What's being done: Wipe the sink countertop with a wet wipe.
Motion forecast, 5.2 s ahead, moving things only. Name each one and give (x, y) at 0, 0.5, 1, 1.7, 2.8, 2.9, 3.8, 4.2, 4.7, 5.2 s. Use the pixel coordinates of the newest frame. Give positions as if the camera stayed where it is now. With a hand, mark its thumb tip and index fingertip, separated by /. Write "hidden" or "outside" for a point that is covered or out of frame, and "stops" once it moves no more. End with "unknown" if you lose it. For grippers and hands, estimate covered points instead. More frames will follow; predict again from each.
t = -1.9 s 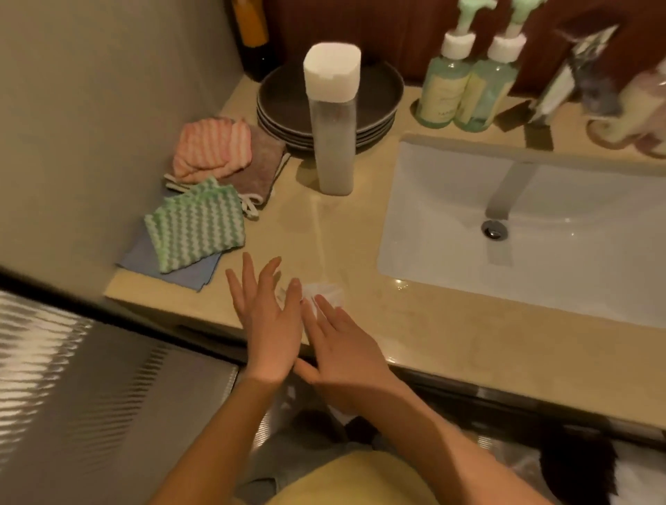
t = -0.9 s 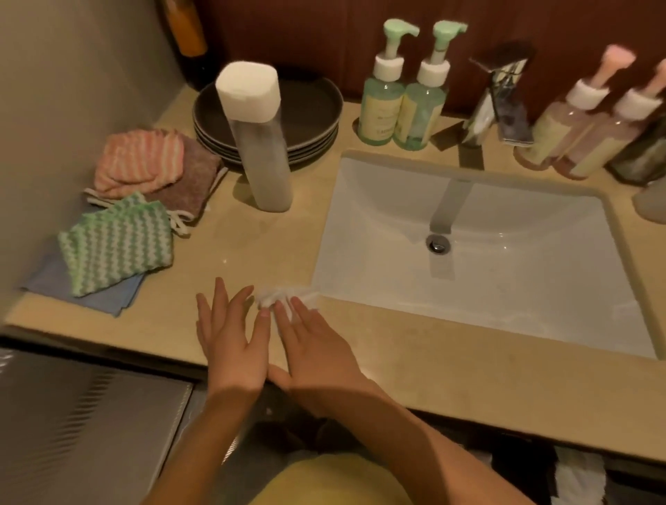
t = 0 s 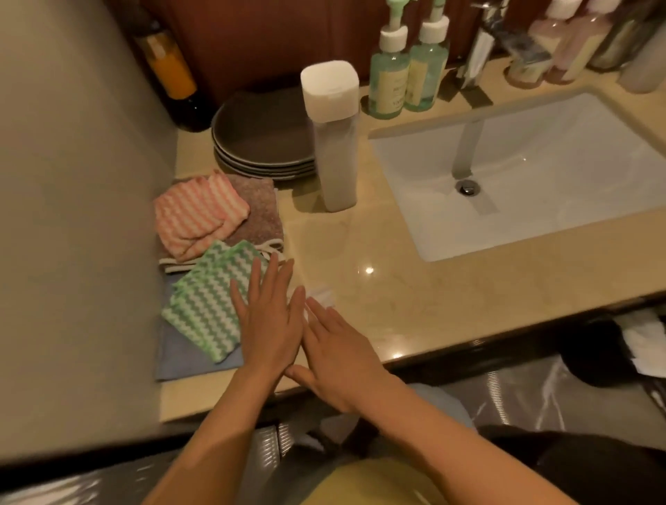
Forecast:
white wet wipe: (315, 303) (385, 323) (321, 296) (412, 267) (531, 253) (515, 243) (387, 291) (307, 257) (344, 335) (305, 252)
left hand: (298, 285)/(289, 257) (303, 283)/(291, 260) (299, 282)/(289, 260) (291, 278)/(287, 263) (285, 280)/(287, 268) (286, 280)/(287, 268) (286, 278)/(278, 258) (283, 277)/(272, 256) (285, 278)/(273, 256) (287, 277)/(278, 257)
right hand: (282, 361)/(291, 304) (357, 370)/(378, 308) (292, 351)/(306, 291) (381, 307)/(406, 260) (478, 278)/(524, 249) (460, 266)/(507, 240) (383, 347)/(378, 285) (292, 302)/(297, 258) (359, 367)/(331, 331) (289, 292)/(289, 253)

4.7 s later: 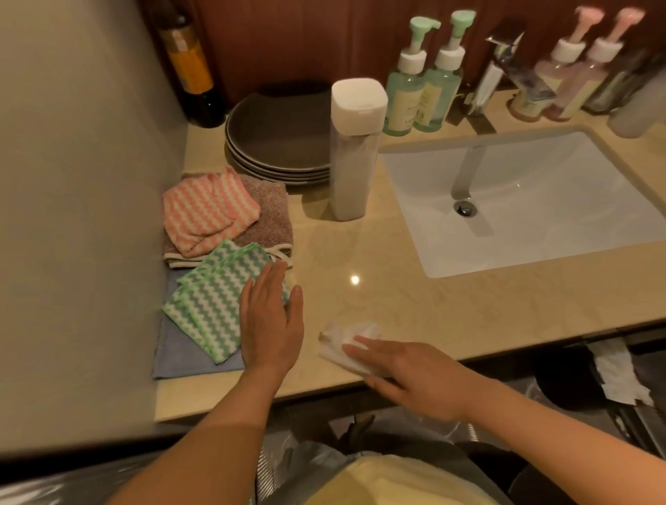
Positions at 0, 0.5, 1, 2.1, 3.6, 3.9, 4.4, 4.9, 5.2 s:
white wet wipe: (350, 345) (313, 259) (388, 337) (386, 240) (311, 204) (325, 267) (383, 186) (368, 229) (364, 291)
tall clear bottle with white cap: (354, 153) (354, 153) (354, 153) (347, 150) (264, 122) (306, 130) (314, 143) (313, 149) (313, 153)
left hand: (295, 284)/(282, 260) (296, 282)/(286, 262) (296, 282)/(282, 262) (374, 156)/(332, 118) (303, 124)/(242, 91) (335, 136)/(288, 96) (341, 155)/(299, 114) (333, 183)/(291, 137) (289, 255)/(270, 230)
right hand: (363, 377)/(336, 340) (296, 297)/(297, 258) (409, 364)/(378, 338) (398, 260)/(375, 237) (294, 239)/(286, 216) (337, 305)/(316, 277) (384, 207)/(375, 180) (357, 261)/(351, 229) (373, 333)/(361, 311)

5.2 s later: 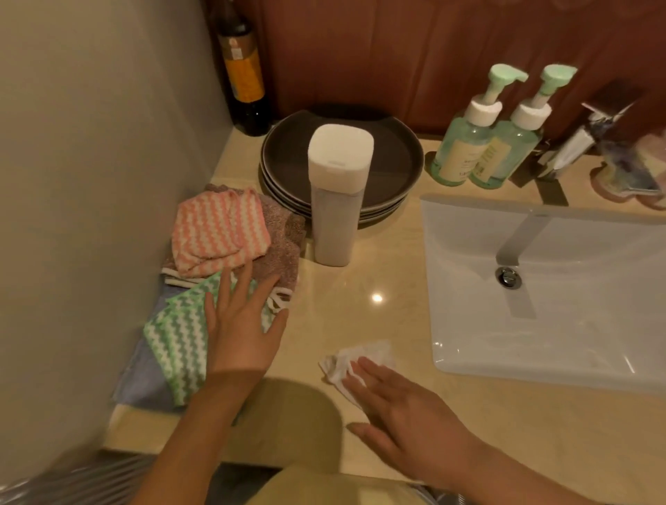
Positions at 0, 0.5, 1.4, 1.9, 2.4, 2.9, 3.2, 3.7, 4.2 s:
white wet wipe: (357, 365) (301, 292) (326, 335) (338, 476) (387, 372) (434, 484) (528, 416) (429, 453) (593, 418)
left hand: (285, 304)/(274, 269) (250, 292)/(268, 270) (260, 290)/(267, 270) (268, 302)/(275, 275) (285, 308)/(278, 278) (396, 364)/(406, 355) (444, 390)/(449, 371) (468, 374)/(457, 378) (491, 365)/(439, 398)
right hand: (351, 424)/(348, 385) (265, 327)/(272, 297) (282, 366)/(311, 319) outside/(320, 453) (337, 391)/(368, 345) outside/(408, 457) (481, 433)/(500, 387) outside/(405, 454) (550, 427)/(561, 390)

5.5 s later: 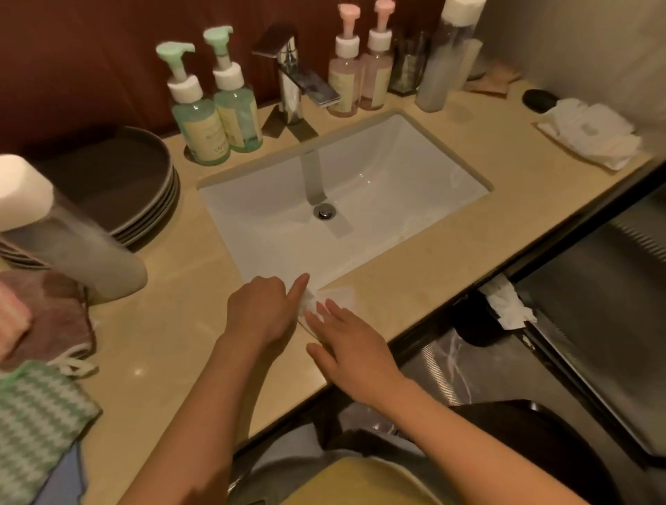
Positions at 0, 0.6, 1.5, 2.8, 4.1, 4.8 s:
white wet wipe: (326, 306) (414, 277) (469, 254) (474, 210) (456, 211) (524, 186)
left hand: (305, 271)/(278, 311) (333, 254)/(307, 291) (390, 216)/(388, 240) (415, 215)/(408, 248) (423, 200)/(418, 229) (481, 176)/(467, 213)
right hand: (307, 339)/(303, 304) (402, 295)/(398, 272) (463, 271)/(451, 254) (459, 224)/(456, 207) (447, 228)/(440, 207) (522, 200)/(507, 183)

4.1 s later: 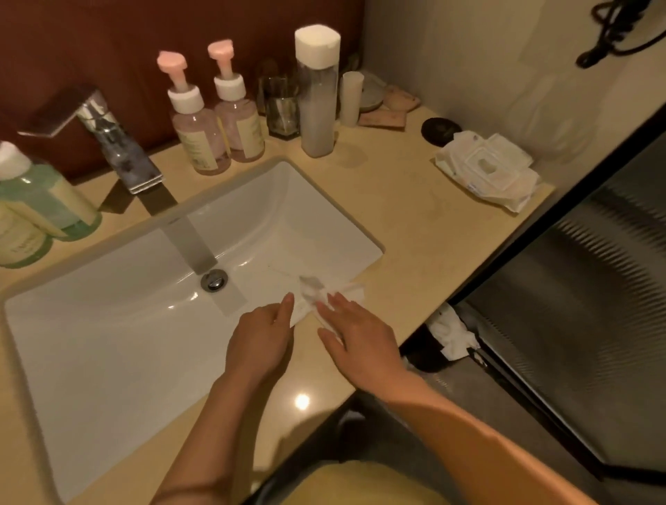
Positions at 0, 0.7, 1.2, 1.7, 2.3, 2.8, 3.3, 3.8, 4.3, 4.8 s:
white wet wipe: (331, 298) (415, 248) (394, 281) (418, 285) (351, 171) (392, 234) (356, 169) (408, 202) (364, 166) (402, 175)
left hand: (288, 290)/(289, 323) (363, 244)/(357, 283) (369, 242)/(362, 285) (370, 243)/(355, 284) (368, 239)/(349, 234) (374, 238)/(351, 236) (375, 242)/(346, 238) (376, 207)/(353, 196) (365, 197)/(336, 194) (352, 202)/(334, 188)
right hand: (319, 324)/(314, 293) (413, 266)/(398, 244) (380, 308)/(371, 296) (428, 318)/(403, 298) (353, 194)/(336, 176) (402, 256)/(382, 257) (342, 196)/(338, 170) (419, 220)/(385, 207) (356, 185)/(349, 167) (405, 189)/(386, 177)

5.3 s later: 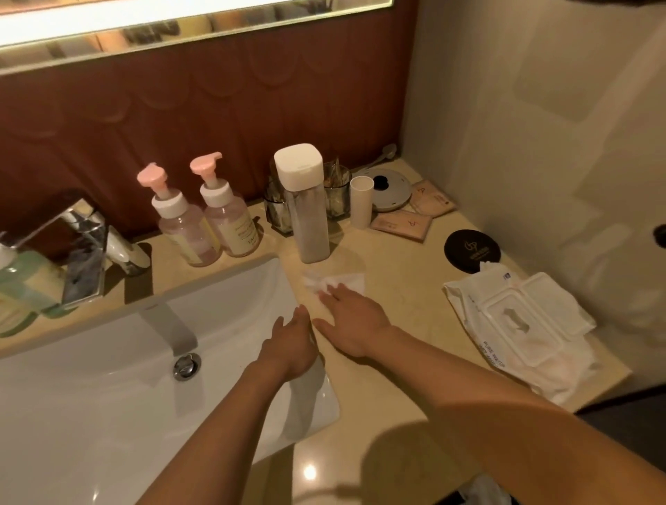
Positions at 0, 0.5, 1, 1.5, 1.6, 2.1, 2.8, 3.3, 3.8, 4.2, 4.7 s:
white wet wipe: (334, 286) (352, 352) (327, 294) (396, 292) (398, 258) (353, 303) (371, 286) (391, 411) (439, 347) (400, 467) (395, 395)
left hand: (309, 339)/(306, 307) (306, 338)/(305, 301) (304, 334)/(307, 299) (311, 331)/(306, 302) (311, 332)/(306, 302) (303, 331)/(304, 295) (298, 343)/(304, 298) (331, 336)/(311, 316) (370, 417)/(366, 355) (349, 442)/(354, 382) (325, 435)/(345, 399)
right hand: (315, 316)/(320, 283) (352, 394)/(337, 352) (308, 316)/(311, 291) (377, 326)/(381, 289) (372, 287)/(383, 259) (334, 338)/(336, 302) (335, 314)/(357, 284) (381, 491)/(373, 411) (395, 381)/(422, 338) outside/(383, 463) (348, 445)/(381, 383)

